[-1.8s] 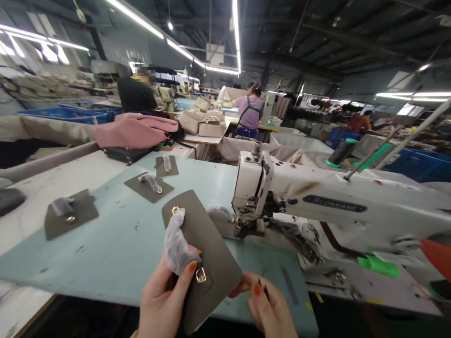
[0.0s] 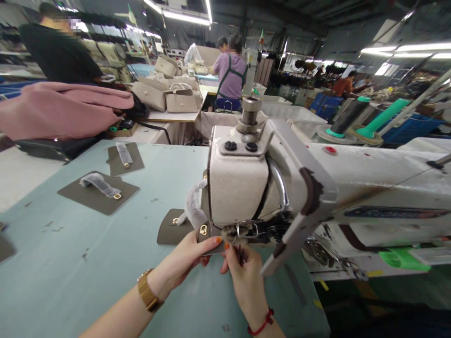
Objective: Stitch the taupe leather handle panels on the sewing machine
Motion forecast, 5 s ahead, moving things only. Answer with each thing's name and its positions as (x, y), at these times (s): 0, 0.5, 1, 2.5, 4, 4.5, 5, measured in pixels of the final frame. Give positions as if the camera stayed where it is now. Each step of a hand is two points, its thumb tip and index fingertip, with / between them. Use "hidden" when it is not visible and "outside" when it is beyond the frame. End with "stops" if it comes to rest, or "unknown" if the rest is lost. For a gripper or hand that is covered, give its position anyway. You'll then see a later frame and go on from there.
taupe leather panel with wrapped handle: (205, 214) (204, 215) (201, 211) (180, 244) (183, 253) (186, 250) (189, 248)
small dark thread snips: (240, 253) (241, 253) (240, 271) hidden (204, 234) (248, 282) (241, 266)
left hand: (221, 237)/(224, 235) (220, 238)/(222, 244) (220, 231)/(216, 238) (229, 248)/(230, 256) unknown
right hand: (229, 243)/(227, 269) (227, 243)/(227, 267) (227, 262)/(224, 285) (238, 268)/(234, 280) (205, 242)/(208, 239) (239, 279)/(238, 274) (231, 259)/(227, 260)

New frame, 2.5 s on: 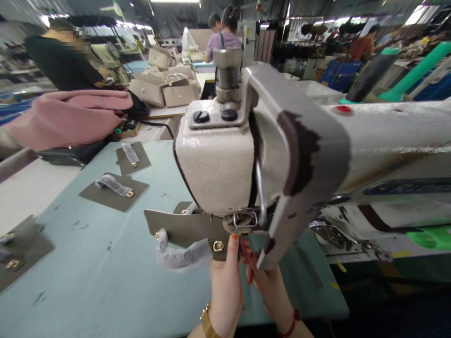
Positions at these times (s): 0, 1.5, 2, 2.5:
taupe leather panel with wrapped handle: (189, 235) (192, 243) (194, 240) (197, 238)
small dark thread snips: hidden (211, 224) (258, 268) (251, 252)
right hand: (249, 254)/(246, 265) (212, 232)/(216, 228) (248, 265)/(248, 260) (240, 246)/(236, 247)

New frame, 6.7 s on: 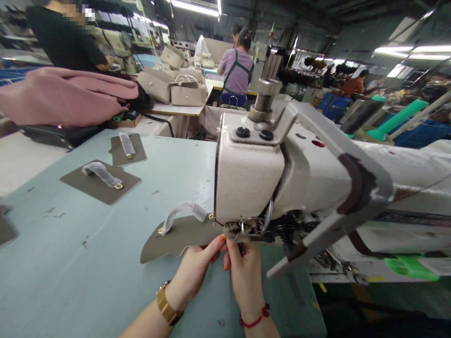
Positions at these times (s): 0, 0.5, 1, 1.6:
small dark thread snips: (242, 249) (240, 277) (228, 296) (229, 300)
left hand: (223, 235)/(228, 250) (225, 236)/(220, 253) (224, 232)/(214, 251) (223, 226)/(215, 247)
right hand: (229, 234)/(232, 265) (229, 265)/(224, 286) (232, 290)/(230, 298) (232, 290)/(230, 300)

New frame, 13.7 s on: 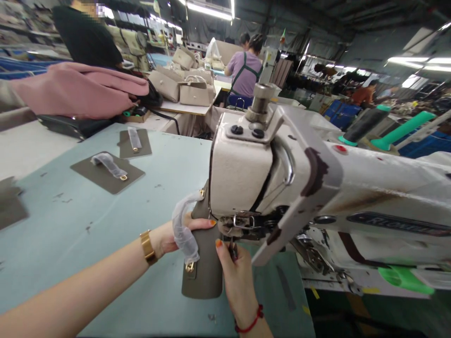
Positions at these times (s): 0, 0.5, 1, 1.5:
taupe leather panel with wrapped handle: (202, 242) (203, 236) (205, 234) (212, 244)
small dark thread snips: (233, 251) (233, 247) (232, 253) (251, 246)
left hand: (213, 227)/(220, 221) (213, 223)/(212, 227) (214, 220)/(220, 217) (217, 228)/(210, 214)
right hand: (220, 241)/(220, 260) (220, 237)/(219, 253) (220, 243)/(218, 261) (234, 244)/(235, 257)

